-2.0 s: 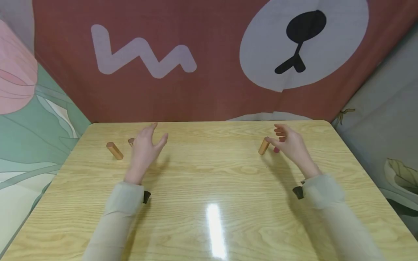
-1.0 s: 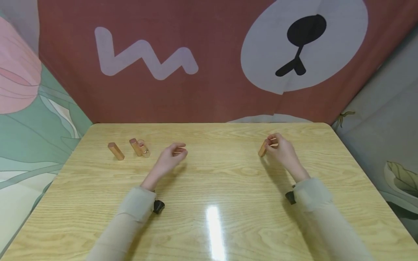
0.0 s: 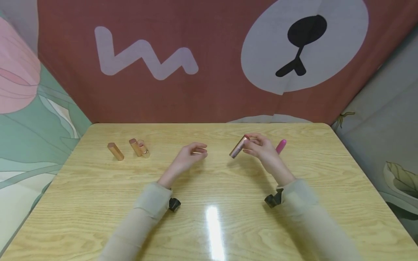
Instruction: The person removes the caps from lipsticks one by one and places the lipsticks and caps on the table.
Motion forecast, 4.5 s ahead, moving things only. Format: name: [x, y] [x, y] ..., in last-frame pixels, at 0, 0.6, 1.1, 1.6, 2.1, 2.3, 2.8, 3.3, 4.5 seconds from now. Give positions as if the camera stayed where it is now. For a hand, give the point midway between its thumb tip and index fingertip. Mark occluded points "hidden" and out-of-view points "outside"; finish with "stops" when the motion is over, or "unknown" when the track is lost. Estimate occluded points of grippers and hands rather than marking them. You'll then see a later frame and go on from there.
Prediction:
rose-gold lipstick body: [235, 152] [219, 159] [217, 160] [216, 160] [216, 159] [215, 160] [214, 160] [214, 159] [199, 151]
rose-gold lipstick cap: [243, 141] [224, 146] [222, 146] [222, 146] [222, 145] [223, 145] [222, 144] [225, 141] [237, 137]
left hand: [208, 150] [221, 154] [221, 154] [221, 154] [221, 152] [222, 153] [220, 152] [219, 152] [203, 147]
right hand: [246, 139] [228, 143] [225, 143] [225, 145] [224, 144] [224, 145] [224, 144] [226, 139] [241, 133]

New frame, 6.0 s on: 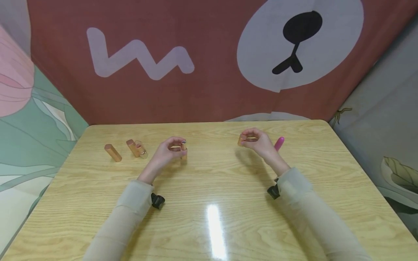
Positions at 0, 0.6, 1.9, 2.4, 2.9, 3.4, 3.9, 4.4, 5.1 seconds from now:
rose-gold lipstick cap: [241, 141] [242, 143] [243, 149] stops
right hand: [243, 138] [244, 139] [244, 147] [244, 148] [244, 149] [245, 149] [245, 150] [245, 149] [257, 139]

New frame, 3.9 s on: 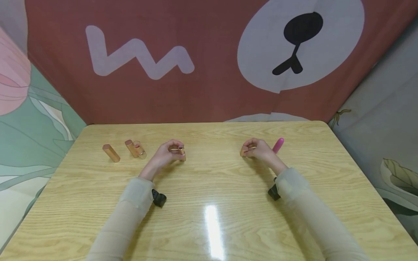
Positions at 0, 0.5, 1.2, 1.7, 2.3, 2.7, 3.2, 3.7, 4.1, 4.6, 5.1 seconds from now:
pink lipstick body: [276, 149] [276, 149] [276, 149] [276, 149] [276, 150] [276, 149] [276, 146] [268, 136] [255, 136] [238, 142] [223, 149]
pink lipstick cap: [280, 142] [280, 142] [280, 142] [280, 142] [280, 142] [280, 142] [283, 137] [277, 130] [266, 128] [248, 132] [233, 138]
left hand: [185, 151] [185, 151] [185, 151] [185, 151] [185, 151] [185, 151] [182, 148] [174, 131] [180, 131] [198, 140] [210, 150]
right hand: [245, 150] [245, 150] [257, 140] [278, 128] [284, 140] [281, 144] [283, 139] [275, 131] [265, 128] [248, 131] [233, 139]

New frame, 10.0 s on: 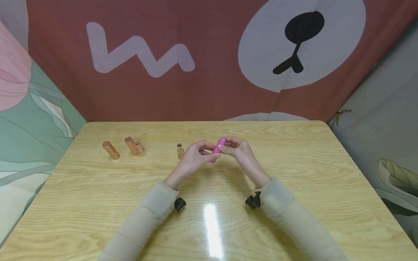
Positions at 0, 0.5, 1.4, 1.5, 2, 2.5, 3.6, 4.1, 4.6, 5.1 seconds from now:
pink lipstick body: [214, 157] [215, 158] [202, 149] [199, 147] [185, 143] [166, 142] [169, 149] stops
pink lipstick cap: [221, 143] [222, 141] [233, 135] [235, 135] [244, 133] [257, 133] [268, 141] [268, 144] [269, 147] [270, 149]
left hand: [220, 153] [220, 153] [207, 144] [204, 143] [187, 137] [169, 137] [171, 147] stops
right hand: [221, 144] [222, 142] [234, 133] [236, 133] [246, 131] [259, 132] [268, 140] [270, 143] [270, 146] [270, 148]

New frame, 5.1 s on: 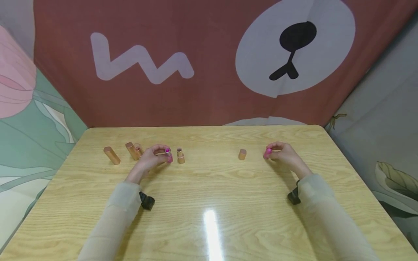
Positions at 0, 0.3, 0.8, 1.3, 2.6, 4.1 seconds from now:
left hand: [172, 154] [169, 152] [163, 151] [156, 152] [136, 146] [140, 148]

